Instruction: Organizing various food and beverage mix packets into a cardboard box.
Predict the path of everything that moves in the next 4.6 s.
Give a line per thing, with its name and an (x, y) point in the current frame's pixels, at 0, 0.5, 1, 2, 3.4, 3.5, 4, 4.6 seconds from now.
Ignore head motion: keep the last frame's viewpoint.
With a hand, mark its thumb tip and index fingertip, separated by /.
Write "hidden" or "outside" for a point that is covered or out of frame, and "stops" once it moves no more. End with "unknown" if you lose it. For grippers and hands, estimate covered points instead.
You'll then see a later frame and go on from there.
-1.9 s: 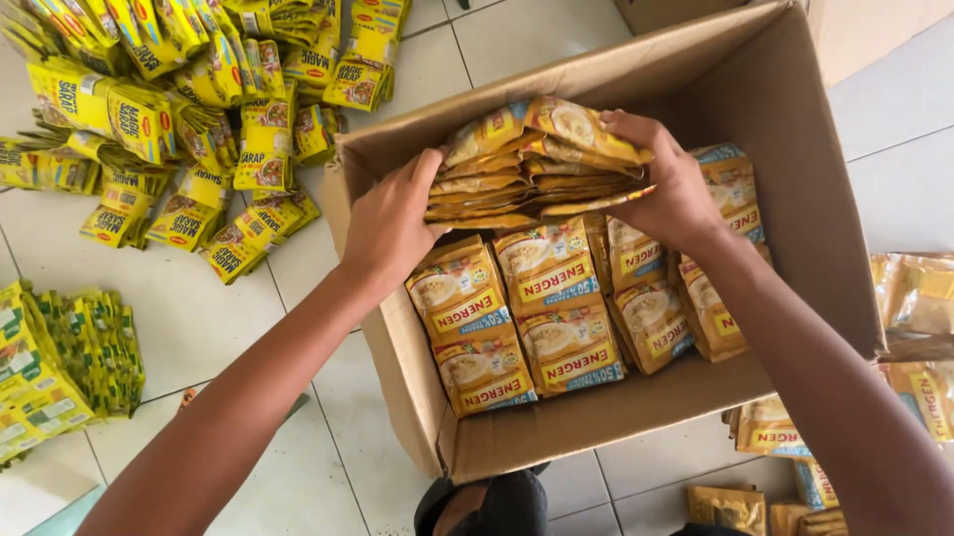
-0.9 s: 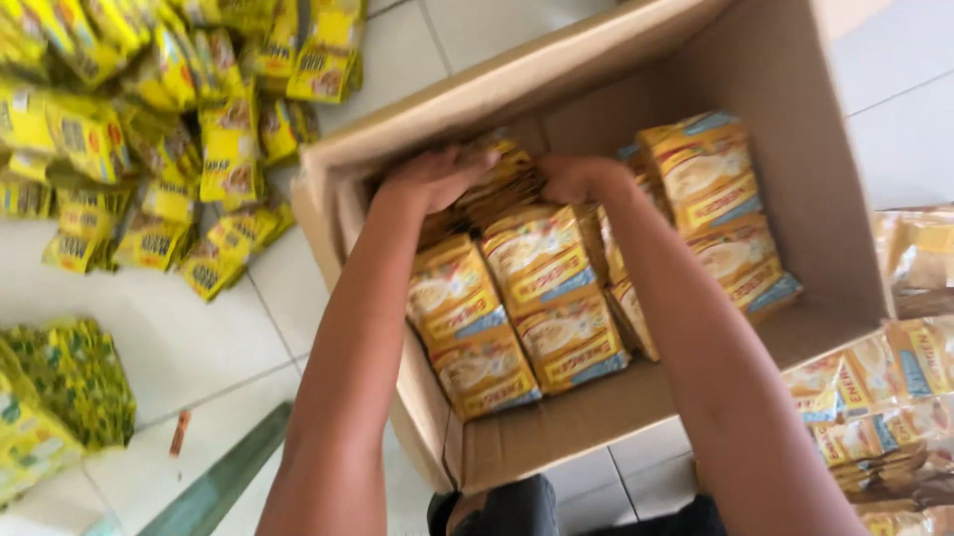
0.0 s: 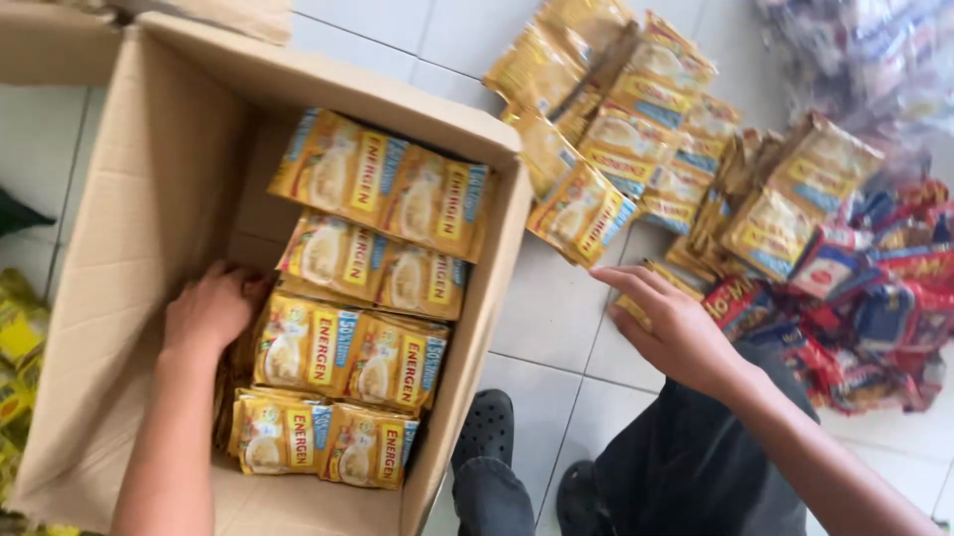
bundle of yellow Energen sachets: (238, 357) hidden hidden hidden (93, 410) stops
bundle of yellow Energen sachets: (802, 197) (802, 197) (802, 197) (745, 183) outside (159, 422) outside (110, 193)
left hand: (263, 283)/(257, 277) (441, 176)/(421, 185) (715, 209)/(696, 201) (677, 196)/(658, 187) (259, 528)/(47, 384) (154, 456)/(45, 342) (93, 292)/(42, 307) (136, 263)/(100, 268)
right hand: (613, 314)/(599, 273) (762, 310)/(749, 290) (799, 284)/(785, 267) (722, 222)/(716, 227) (444, 421)/(362, 311) (315, 331)/(253, 243) (97, 174)/(60, 176) (162, 158)/(126, 149)

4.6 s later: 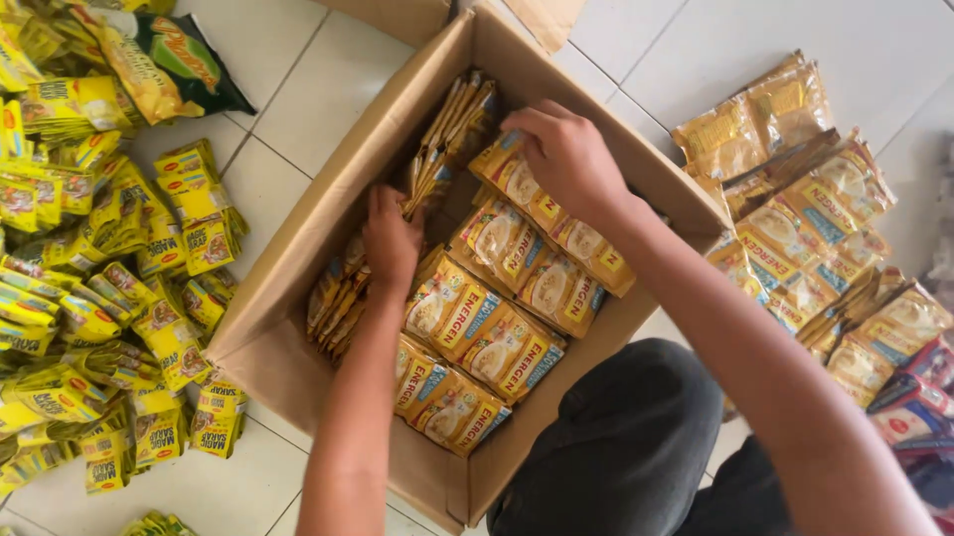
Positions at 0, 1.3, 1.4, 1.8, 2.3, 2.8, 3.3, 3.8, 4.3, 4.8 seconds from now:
bundle of yellow Energen sachets: (447, 141) (630, 233) stops
bundle of yellow Energen sachets: (887, 339) (887, 339) (887, 339) (887, 339) (900, 334) (899, 364) (898, 362) outside (859, 363) outside
left hand: (417, 198)/(394, 192) outside outside (831, 335)/(816, 317) (829, 336)/(807, 308) (822, 353)/(815, 325) (856, 380)/(852, 354) (943, 371)/(931, 363) (818, 359)/(809, 334) outside
right hand: (534, 137)/(511, 122) outside/(953, 418) (948, 432)/(927, 405) (881, 413)/(851, 386) (861, 382)/(840, 370) (854, 406)/(829, 397) (833, 380)/(834, 392) outside/(948, 393) (858, 385)/(839, 376) outside

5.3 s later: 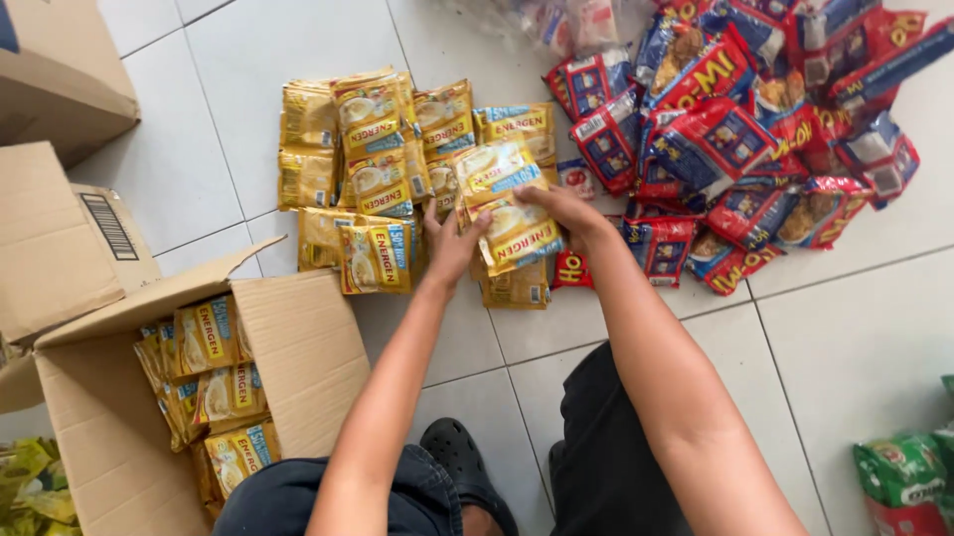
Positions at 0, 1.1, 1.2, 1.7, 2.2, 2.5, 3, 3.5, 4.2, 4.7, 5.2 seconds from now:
bundle of yellow Energen sachets: (507, 205) (146, 449) (52, 524) outside (120, 514) (172, 469) (211, 440) (234, 423) (178, 428) (182, 414) (222, 376)
left hand: (486, 216)/(469, 202) (160, 526)/(104, 482) outside/(50, 524) outside (189, 486)/(158, 502) (236, 457)/(194, 465) (208, 420)/(245, 399) (260, 401)/(262, 385) (232, 435)/(222, 420) (257, 406)/(204, 403) (271, 395)/(243, 387)
right hand: (519, 193)/(517, 198) (253, 423)/(240, 376) (149, 487)/(123, 443) (79, 506)/outside (134, 440)/(111, 468) (173, 409)/(163, 425) (186, 406)/(187, 419) (197, 396)/(201, 404) (187, 388)/(167, 402) (216, 400)/(171, 402) (269, 397)/(230, 373)

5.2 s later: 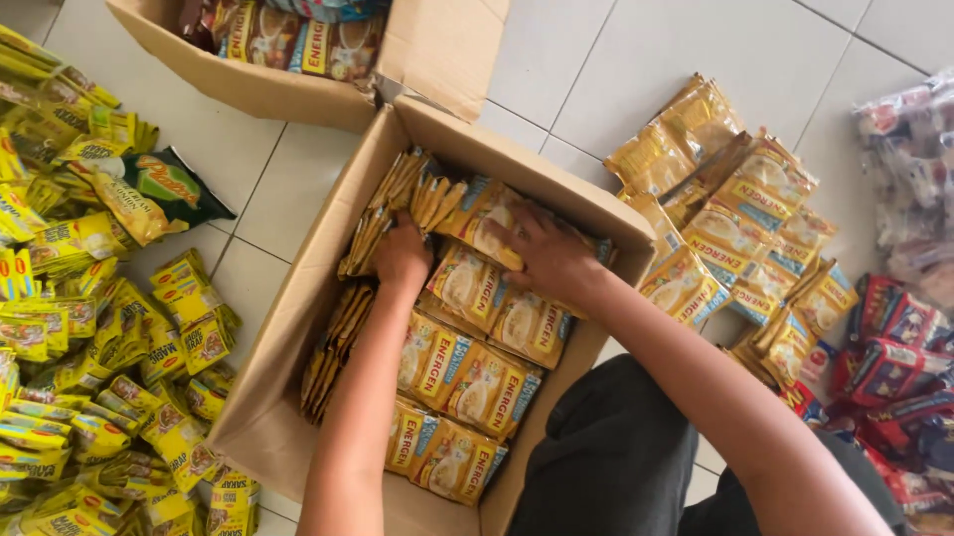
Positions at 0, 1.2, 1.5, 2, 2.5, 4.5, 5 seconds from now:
bundle of yellow Energen sachets: (432, 201) (466, 180) (468, 196) hidden hidden (419, 193) (419, 193)
bundle of yellow Energen sachets: (802, 325) (802, 325) (802, 325) (802, 325) (835, 305) (911, 321) (522, 308)
left hand: (427, 251)/(404, 218) (483, 205)/(466, 201) (532, 228)/(494, 212) (695, 226)/(655, 218) (803, 333)/(758, 314) (922, 311)/(858, 262) (473, 344)/(447, 323)
right hand: (507, 279)/(489, 222) (665, 282)/(656, 252) (947, 350)/(940, 324) (868, 326)/(863, 324) (821, 313)/(810, 301) unknown

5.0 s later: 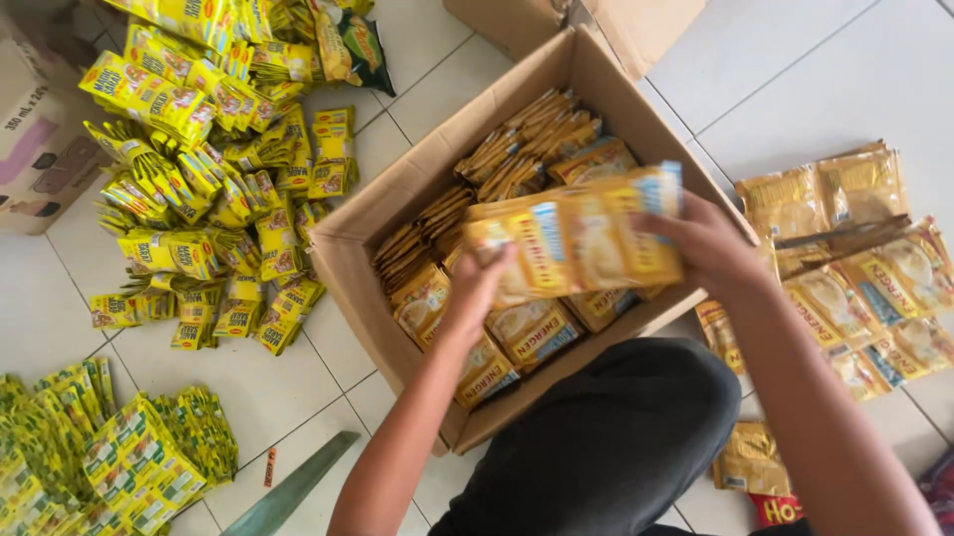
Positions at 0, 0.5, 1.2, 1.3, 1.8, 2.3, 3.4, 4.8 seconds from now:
bundle of yellow Energen sachets: (574, 238) (424, 261) (442, 337) (443, 331) (462, 320) (433, 313) stops
bundle of yellow Energen sachets: (865, 286) (865, 286) (865, 286) (865, 286) (865, 286) (865, 286) (851, 210) outside
left hand: (523, 252)/(511, 234) (357, 230)/(359, 222) (457, 267)/(432, 239) (455, 273)/(430, 250) (506, 308)/(472, 249) (727, 235)/(712, 164) (777, 216)/(778, 192) (837, 197)/(824, 204)
right hand: (640, 217)/(636, 198) (475, 251)/(486, 243) (488, 370)/(501, 346) (491, 368)/(500, 336) (534, 306)/(535, 286) (922, 374)/(910, 365) (833, 249)/(862, 266) outside

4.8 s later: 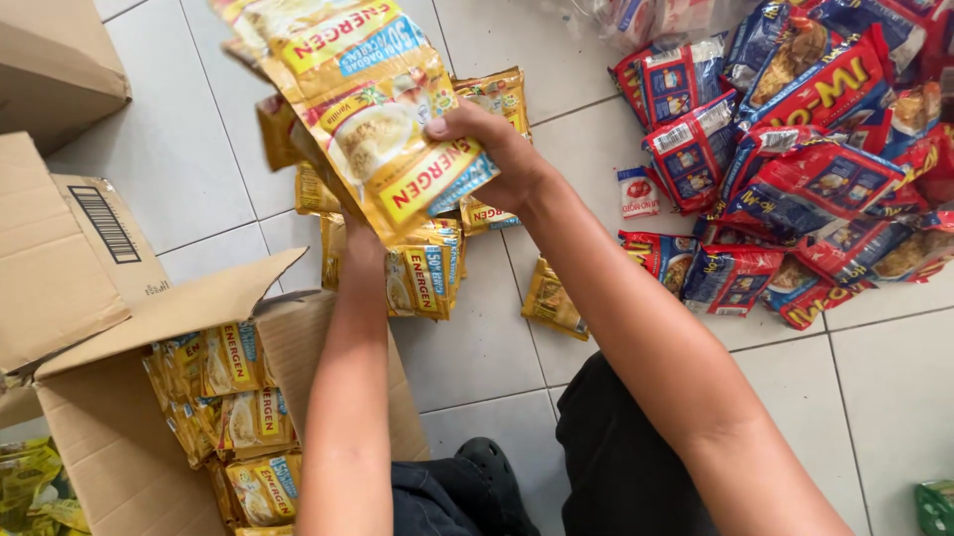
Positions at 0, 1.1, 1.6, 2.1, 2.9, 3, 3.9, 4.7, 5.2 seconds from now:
bundle of yellow Energen sachets: (365, 104) (460, 320) (507, 323) (286, 482) (321, 483) (331, 474) (316, 437) stops
bundle of yellow Energen sachets: (495, 119) (495, 119) (495, 119) (495, 119) (495, 119) (495, 119) (495, 119) (516, 104) (467, 107)
left hand: (359, 162)/(378, 156) (242, 319)/(351, 290) (374, 445)/(375, 345) (201, 530)/(206, 488) (266, 477)/(233, 469) (270, 475)/(241, 469) (282, 425)/(227, 413) (439, 198)/(412, 180) (404, 169)/(449, 186)
right hand: (436, 126)/(403, 106) (547, 349)/(508, 305) (559, 264)/(524, 199) (269, 509)/(268, 438) (322, 504)/(284, 479) (322, 489)/(296, 456) (468, 161)/(463, 150) (525, 147)/(534, 140) (495, 109)/(487, 110)

